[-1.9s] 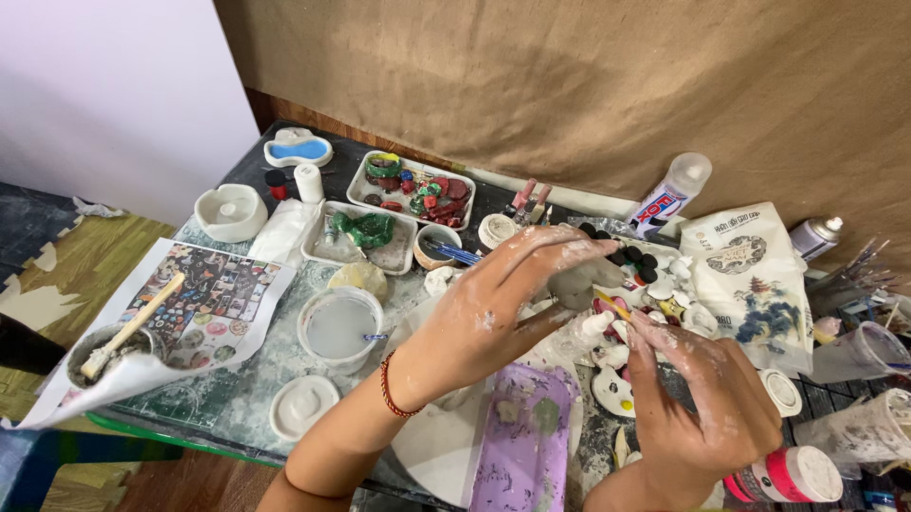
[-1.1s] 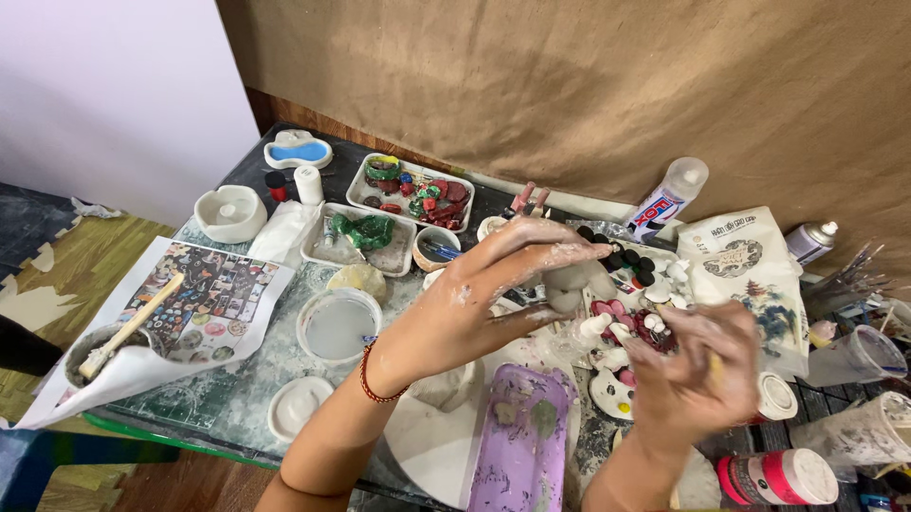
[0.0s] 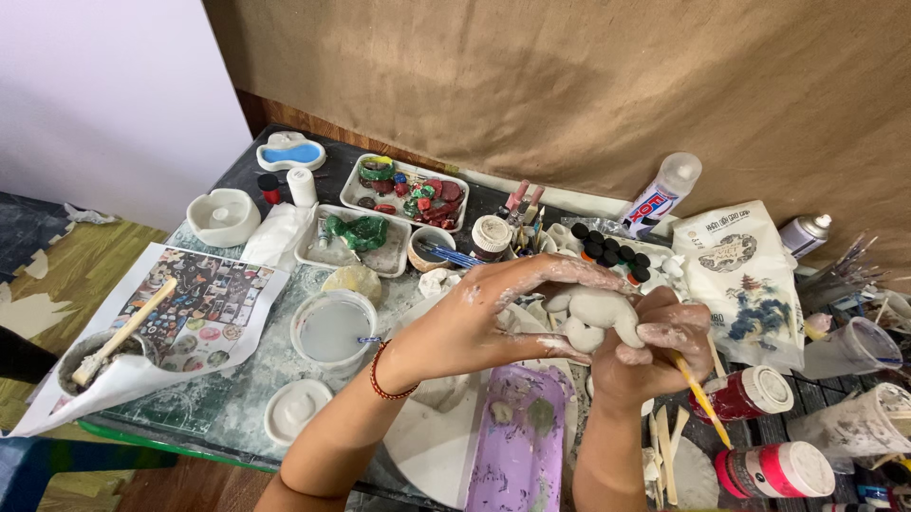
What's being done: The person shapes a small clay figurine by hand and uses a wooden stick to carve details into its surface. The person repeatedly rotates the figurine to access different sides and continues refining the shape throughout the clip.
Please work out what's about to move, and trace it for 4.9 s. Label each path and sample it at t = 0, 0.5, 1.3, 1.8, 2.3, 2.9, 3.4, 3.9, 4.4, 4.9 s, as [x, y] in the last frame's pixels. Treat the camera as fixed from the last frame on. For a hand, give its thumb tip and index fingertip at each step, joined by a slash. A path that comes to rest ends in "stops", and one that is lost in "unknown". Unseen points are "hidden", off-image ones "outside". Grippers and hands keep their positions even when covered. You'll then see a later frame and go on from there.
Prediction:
grey clay figurine: [598, 316] [606, 330] [602, 300] [599, 291] [596, 284] [604, 273] [610, 291] [594, 283] [591, 281] [602, 302]
yellow sculpting stick: [693, 384] [721, 357] [695, 300] [696, 300] [680, 291] [695, 309] [707, 349] [690, 303] [683, 308] [686, 340]
left hand: [573, 363]/[603, 279] [566, 361]/[603, 297] [574, 322]/[611, 272] [574, 315]/[608, 258] [575, 306]/[603, 253] [586, 310]/[602, 237] [580, 325]/[608, 261] [580, 307]/[594, 263] [590, 313]/[592, 229] [578, 323]/[606, 263]
right hand: [629, 344]/[645, 335] [623, 329]/[637, 324] [639, 321]/[633, 274] [639, 309]/[629, 276] [623, 291]/[616, 265] [669, 308]/[622, 274] [629, 350]/[659, 295] [617, 314]/[631, 264] [631, 315]/[634, 268] [609, 355]/[636, 304]

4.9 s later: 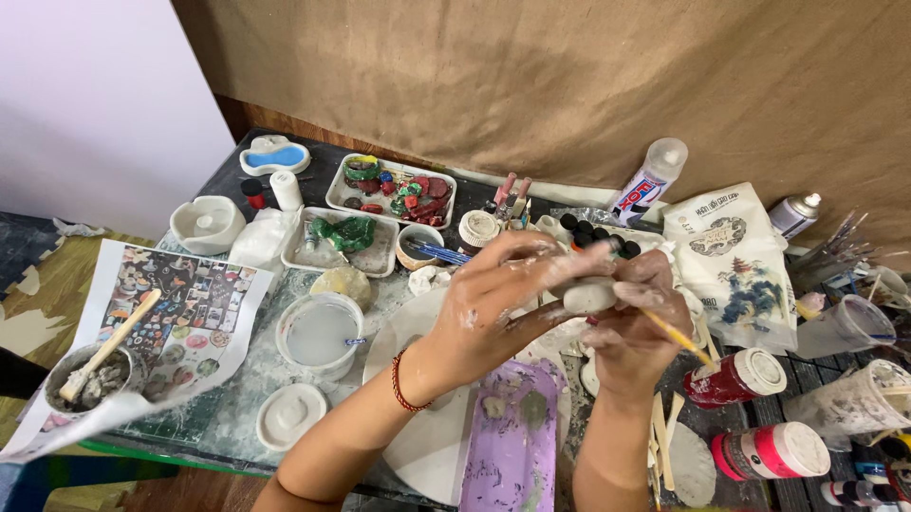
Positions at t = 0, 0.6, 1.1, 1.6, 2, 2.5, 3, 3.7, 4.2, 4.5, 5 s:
grey clay figurine: [589, 296] [595, 311] [583, 314] [537, 351] [550, 344] [571, 332] [589, 351] [556, 348] stops
yellow sculpting stick: [672, 331] [639, 385] [697, 369] [543, 425] [516, 437] stops
left hand: [566, 317]/[591, 257] [565, 317]/[595, 274] [576, 337]/[595, 287] [513, 368]/[534, 339] [524, 373]/[539, 340] [571, 358]/[590, 313] [586, 383]/[616, 344] [545, 379]/[567, 336] [539, 368]/[561, 326] stops
right hand: [597, 349]/[623, 297] [571, 330]/[614, 328] [597, 368]/[659, 307] [558, 425]/[580, 418] [517, 433]/[526, 409] [522, 423]/[518, 405] [533, 415]/[534, 398] [560, 421]/[570, 405] [560, 421]/[564, 410] [544, 428]/[549, 412] [535, 434]/[535, 411]

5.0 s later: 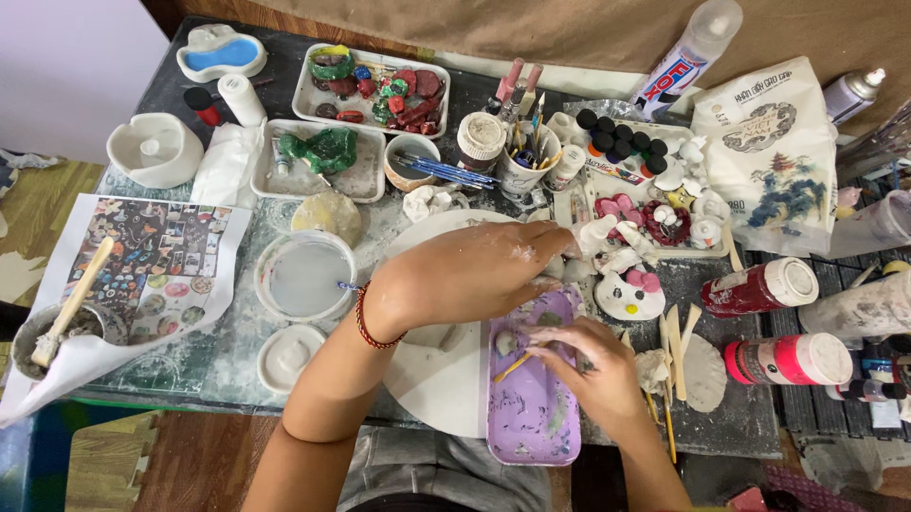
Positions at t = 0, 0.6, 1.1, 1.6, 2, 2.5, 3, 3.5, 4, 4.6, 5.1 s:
grey clay figurine: [558, 265] [585, 271] [582, 221] [574, 245] [581, 256] [570, 244] [574, 234] [574, 235] [573, 237] [569, 232] [578, 235]
yellow sculpting stick: [517, 364] [516, 362] [636, 328] [796, 338] [724, 339] [646, 345] [631, 349] [634, 337] [633, 331] [616, 317] [649, 341]
left hand: [541, 294]/[565, 243] [568, 302]/[618, 255] [588, 251]/[622, 206] [574, 246]/[601, 244] [577, 262]/[611, 239] [563, 259]/[591, 239] [565, 248]/[582, 227] [560, 252]/[594, 221] [558, 249]/[585, 229] [564, 250]/[590, 219] [572, 241]/[599, 224]
right hand: [538, 355]/[538, 333] [546, 364]/[537, 344] [640, 339]/[661, 331] [829, 347]/[823, 313] [738, 354]/[738, 327] [647, 344]/[699, 347] [634, 329]/[679, 346] [646, 328]/[690, 345] [644, 322]/[699, 338] [622, 318]/[684, 325] [658, 322]/[708, 339]

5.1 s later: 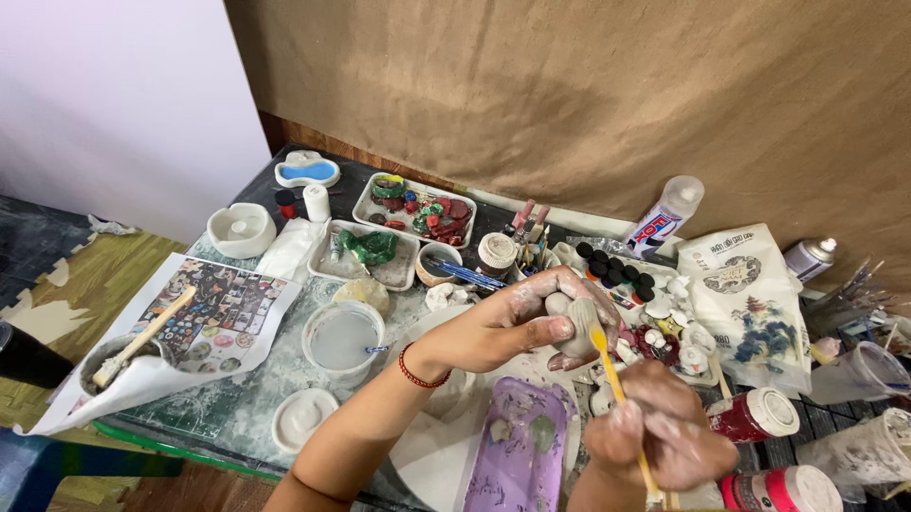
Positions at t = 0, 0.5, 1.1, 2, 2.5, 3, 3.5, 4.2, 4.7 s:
grey clay figurine: [574, 321] [575, 319] [581, 323] [590, 322] [565, 272] [564, 272] [580, 301] [589, 320] [584, 343]
yellow sculpting stick: [623, 405] [639, 411] [664, 411] [690, 392] [656, 423] [516, 440] [526, 440] stops
left hand: [569, 324]/[589, 316] [560, 320]/[598, 310] [578, 329]/[606, 306] [587, 356]/[610, 307] [584, 288]/[556, 253] [584, 290]/[578, 235] [596, 325]/[582, 265] [552, 358]/[555, 321] [542, 379]/[550, 342]
right hand: [636, 403]/[674, 420] [658, 402]/[690, 411] [677, 420]/[706, 413] [722, 380]/[713, 381] [614, 370]/[609, 372] [532, 437]/[544, 416] [629, 327]/[613, 292] [640, 331]/[619, 307] [630, 344]/[613, 326]

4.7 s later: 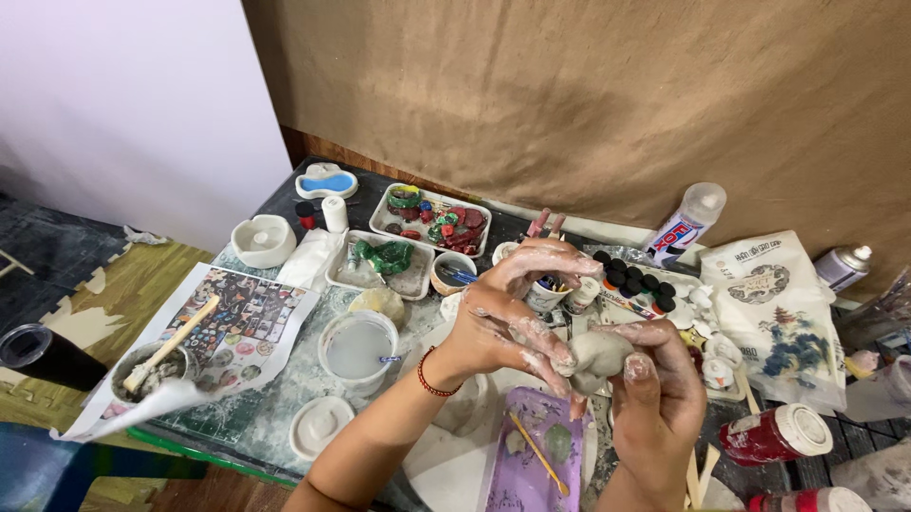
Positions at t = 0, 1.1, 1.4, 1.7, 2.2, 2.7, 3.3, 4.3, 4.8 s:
grey clay figurine: [595, 357] [590, 352] [587, 358] [587, 354] [600, 330] [605, 327] [616, 324] [608, 316] [625, 366]
left hand: [551, 393]/[558, 356] [538, 384]/[571, 317] [536, 375]/[547, 353] [536, 373]/[550, 353] [564, 333]/[564, 308] [567, 328]/[574, 297] [574, 329]/[574, 309] [605, 340]/[619, 293] [631, 395]/[635, 339]
right hand: [643, 358]/[626, 339] [639, 360]/[626, 337] [627, 363]/[618, 342] [625, 359]/[616, 339] [635, 341]/[632, 325] [640, 339]/[639, 325] [659, 334]/[648, 318] [652, 348]/[670, 322] outside/[537, 502]

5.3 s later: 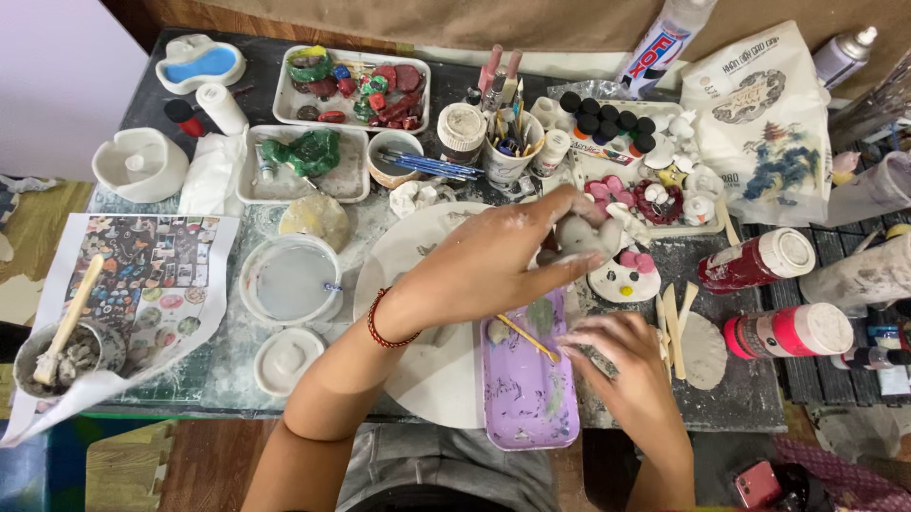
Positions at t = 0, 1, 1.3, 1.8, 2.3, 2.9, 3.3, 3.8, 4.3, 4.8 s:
grey clay figurine: [587, 238] [572, 239] [595, 243] [579, 231] [569, 248] [582, 246] [583, 240] [575, 223] [568, 229] [573, 232]
left hand: [593, 268]/[589, 219] [583, 264]/[567, 206] [601, 277]/[614, 222] [558, 250]/[603, 200] [550, 233]/[600, 222] [578, 260]/[595, 228] [588, 272]/[600, 234] [584, 248]/[602, 222] [561, 242]/[588, 226] [541, 211]/[594, 216]
right hand: [571, 359]/[564, 338] [525, 338]/[522, 316] [537, 329]/[535, 313] [706, 276]/[753, 271] [687, 261]/[698, 264] [628, 285]/[632, 277] [633, 277]/[647, 270] [621, 260]/[644, 253] [597, 253]/[632, 226] [615, 242]/[626, 203]

